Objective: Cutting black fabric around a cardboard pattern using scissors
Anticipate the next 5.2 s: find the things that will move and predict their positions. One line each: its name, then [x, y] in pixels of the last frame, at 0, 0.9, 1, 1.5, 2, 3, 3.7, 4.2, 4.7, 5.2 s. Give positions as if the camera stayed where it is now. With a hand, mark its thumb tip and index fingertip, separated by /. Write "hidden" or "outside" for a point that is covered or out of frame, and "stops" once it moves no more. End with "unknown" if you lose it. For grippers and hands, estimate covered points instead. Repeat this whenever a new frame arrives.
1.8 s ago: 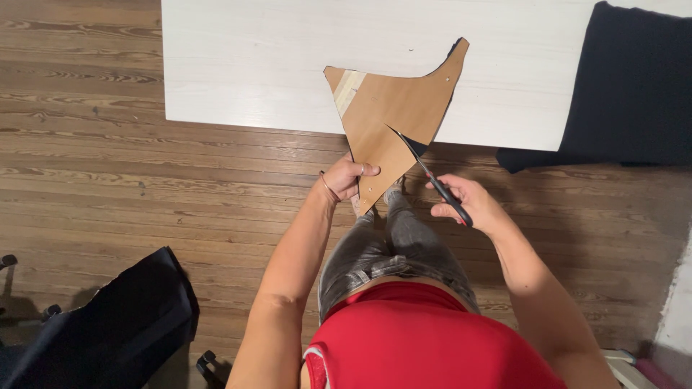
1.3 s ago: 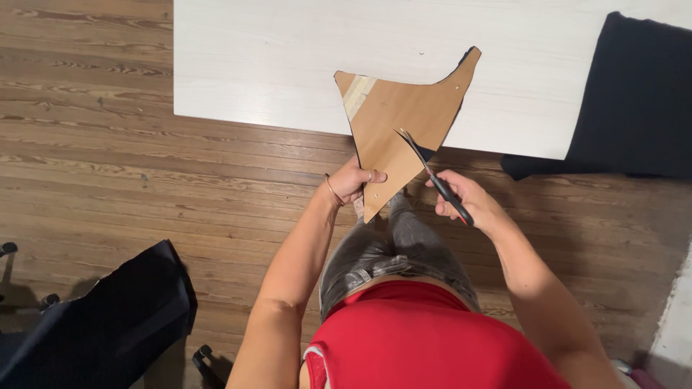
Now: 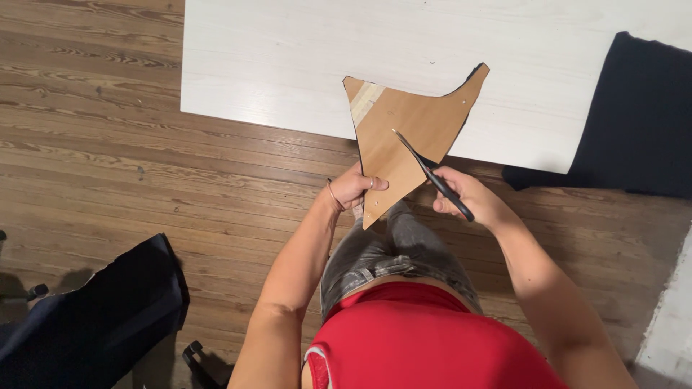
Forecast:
cardboard pattern with pinned black fabric: [402, 128] [400, 108] [387, 73] [344, 100] [330, 105] [355, 138] stops
scissors with black and red handles: [429, 173] [448, 153] [462, 129] [428, 143] [504, 106] [419, 184] [407, 180] [407, 180] [408, 179] [404, 174]
triangular black fabric scrap: [427, 163] [413, 102] [412, 95] [370, 119] [457, 71] [477, 58] stops
left hand: [392, 185]/[394, 167] [390, 122]/[388, 123] [378, 82]/[375, 84] [333, 133]/[336, 121] [325, 140]/[327, 129] [356, 172]/[349, 162] [366, 178]/[355, 160] stops
right hand: [427, 209]/[426, 188] [445, 193]/[446, 170] [451, 159]/[455, 136] [450, 175]/[431, 142] [524, 135]/[512, 93] [443, 212]/[432, 204] [419, 214]/[408, 189] [420, 217]/[410, 191] [418, 215]/[411, 188] [414, 208]/[406, 182]

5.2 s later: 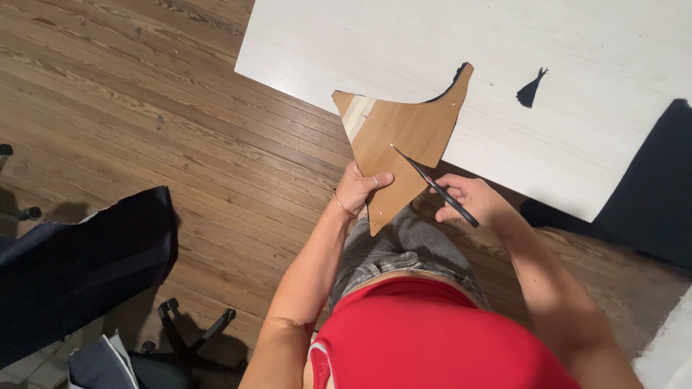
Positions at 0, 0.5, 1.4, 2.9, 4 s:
cardboard pattern with pinned black fabric: [397, 138] [397, 140] [398, 73] [383, 33] [366, 59]
scissors with black and red handles: [432, 184] [428, 179] [551, 157] [599, 131] [599, 131]
left hand: [400, 182]/[392, 163] [403, 183]/[395, 164] [388, 107]/[398, 85] [381, 60]/[375, 10] outside
right hand: [435, 219]/[432, 193] [428, 214]/[429, 183] [561, 188]/[569, 159] [378, 49]/outside [478, 12]/outside

